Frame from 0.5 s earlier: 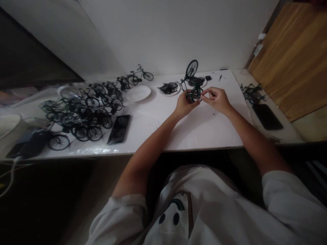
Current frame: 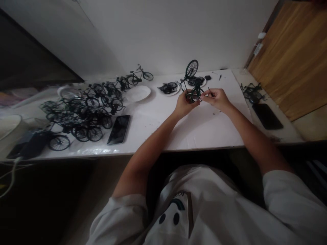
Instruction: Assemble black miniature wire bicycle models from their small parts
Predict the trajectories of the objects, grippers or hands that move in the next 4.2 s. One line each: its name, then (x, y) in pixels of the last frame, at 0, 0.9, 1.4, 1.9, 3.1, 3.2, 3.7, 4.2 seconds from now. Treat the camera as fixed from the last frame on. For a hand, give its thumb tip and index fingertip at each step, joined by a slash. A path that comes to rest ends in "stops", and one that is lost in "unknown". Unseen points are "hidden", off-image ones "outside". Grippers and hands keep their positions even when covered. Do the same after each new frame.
miniature black bicycle model: (192, 84) (192, 84) (192, 83) (187, 81) stops
left hand: (201, 102)/(194, 94) (202, 100)/(192, 96) (201, 99)/(192, 95) (198, 95)/(189, 92) (196, 96)/(189, 92) stops

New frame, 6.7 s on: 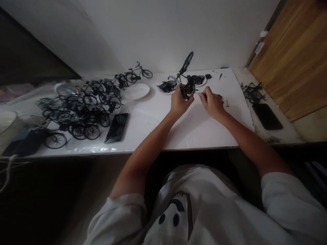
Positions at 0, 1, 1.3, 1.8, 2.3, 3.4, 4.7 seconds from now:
right hand: (199, 95)/(199, 94) (197, 93)/(198, 102) stops

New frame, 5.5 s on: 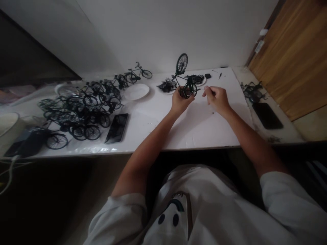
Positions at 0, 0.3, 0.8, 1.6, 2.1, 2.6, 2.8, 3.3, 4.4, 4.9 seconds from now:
miniature black bicycle model: (184, 78) (185, 79) (192, 81) (198, 87) (199, 88) (199, 87) (199, 87) (199, 87) (204, 91) (205, 92)
small black screwdriver: (212, 91) (227, 75) (219, 85) (218, 83) (220, 81) (217, 82) (219, 81) (218, 82) (230, 78) (231, 79)
left hand: (194, 96)/(187, 90) (196, 94)/(187, 91) (201, 99)/(191, 93) (204, 106)/(196, 94) (203, 108)/(197, 96) (204, 107)/(197, 95) (203, 107)/(197, 95) (203, 106)/(199, 98) (198, 93)/(195, 99) (197, 94)/(196, 96)
right hand: (204, 85)/(204, 97) (225, 71)/(221, 78) (217, 73)/(214, 90) (209, 82)/(215, 89) (214, 78)/(211, 87) (208, 80)/(214, 88) (210, 80)/(215, 88) (208, 81)/(216, 88) (218, 77)/(222, 81) (218, 78)/(222, 82)

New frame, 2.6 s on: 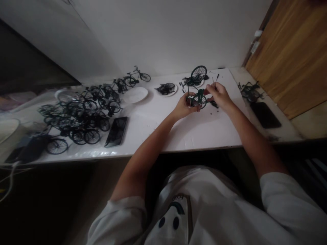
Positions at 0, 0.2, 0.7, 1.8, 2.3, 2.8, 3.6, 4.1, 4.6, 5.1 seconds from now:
miniature black bicycle model: (196, 88) (196, 88) (197, 89) (201, 92) (203, 93) (197, 89) (198, 90) (200, 92) (200, 91) (196, 88)
small black screwdriver: (214, 83) (216, 82) (215, 83) (227, 79) (227, 80) (222, 81) (218, 85) (215, 85) (213, 85) (212, 85)
left hand: (202, 108)/(195, 97) (201, 108)/(195, 97) (201, 107)/(196, 99) (195, 95)/(193, 101) (195, 96)/(194, 97) (189, 90)/(188, 94) (190, 90)/(190, 93) (193, 91)/(192, 95) (193, 91)/(191, 95) (189, 88)/(187, 94)
right hand: (205, 82)/(211, 89) (206, 82)/(212, 89) (205, 83)/(213, 89) (214, 79)/(219, 82) (214, 80)/(219, 83) (208, 81)/(217, 84) (202, 89)/(213, 87) (201, 90)/(213, 91) (198, 95)/(210, 95) (202, 90)/(211, 93)

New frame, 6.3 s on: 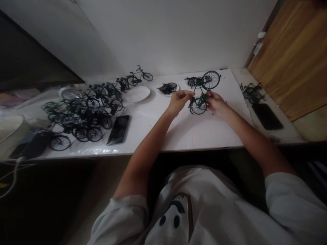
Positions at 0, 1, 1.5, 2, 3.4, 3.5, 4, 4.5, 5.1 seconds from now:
miniature black bicycle model: (203, 93) (201, 90) (205, 94) (199, 89) (193, 88) (194, 88) (194, 88) (194, 88) (190, 89)
small black screwdriver: hidden (214, 87) (213, 91) (213, 94) hidden hidden hidden hidden hidden
left hand: (195, 92)/(194, 95) (193, 90)/(193, 95) (196, 94)/(195, 97) (191, 89)/(191, 93) (188, 88)/(186, 93) (187, 89)/(186, 94) (188, 90)/(185, 94) (187, 88)/(185, 95) (189, 87)/(185, 95)
right hand: (200, 97)/(210, 96) (206, 88)/(212, 93) (200, 93)/(208, 96) (210, 80)/(212, 95) (195, 146)/(163, 137) unknown

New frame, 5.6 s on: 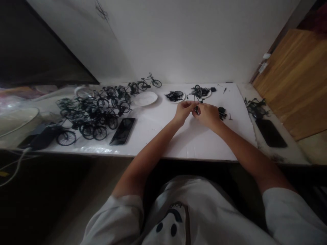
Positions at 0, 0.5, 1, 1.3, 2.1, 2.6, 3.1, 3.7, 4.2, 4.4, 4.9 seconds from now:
miniature black bicycle model: (197, 100) (199, 99) (201, 95) (199, 95) (191, 92) (193, 92) (193, 93) (193, 91) (198, 97) (200, 98) (198, 110)
small black screwdriver: hidden hidden (213, 98) (212, 99) hidden hidden hidden hidden (214, 111) (217, 114) hidden
left hand: (200, 101)/(198, 107) (201, 102)/(199, 103) (196, 98)/(195, 101) (199, 103)/(200, 106) (197, 100)/(192, 103) (198, 100)/(195, 104) (198, 102)/(195, 103) (200, 103)/(195, 103) (202, 109)/(201, 107) (196, 106)/(195, 106) (193, 106)/(192, 106)
right hand: (194, 110)/(198, 111) (198, 105)/(201, 110) (205, 96)/(212, 104) (204, 97)/(211, 104) (200, 106)/(197, 107) (200, 105)/(200, 106) (201, 105)/(200, 105) (201, 100)/(203, 99) (203, 99)/(205, 100) (204, 98)/(205, 98) (200, 107)/(201, 107)

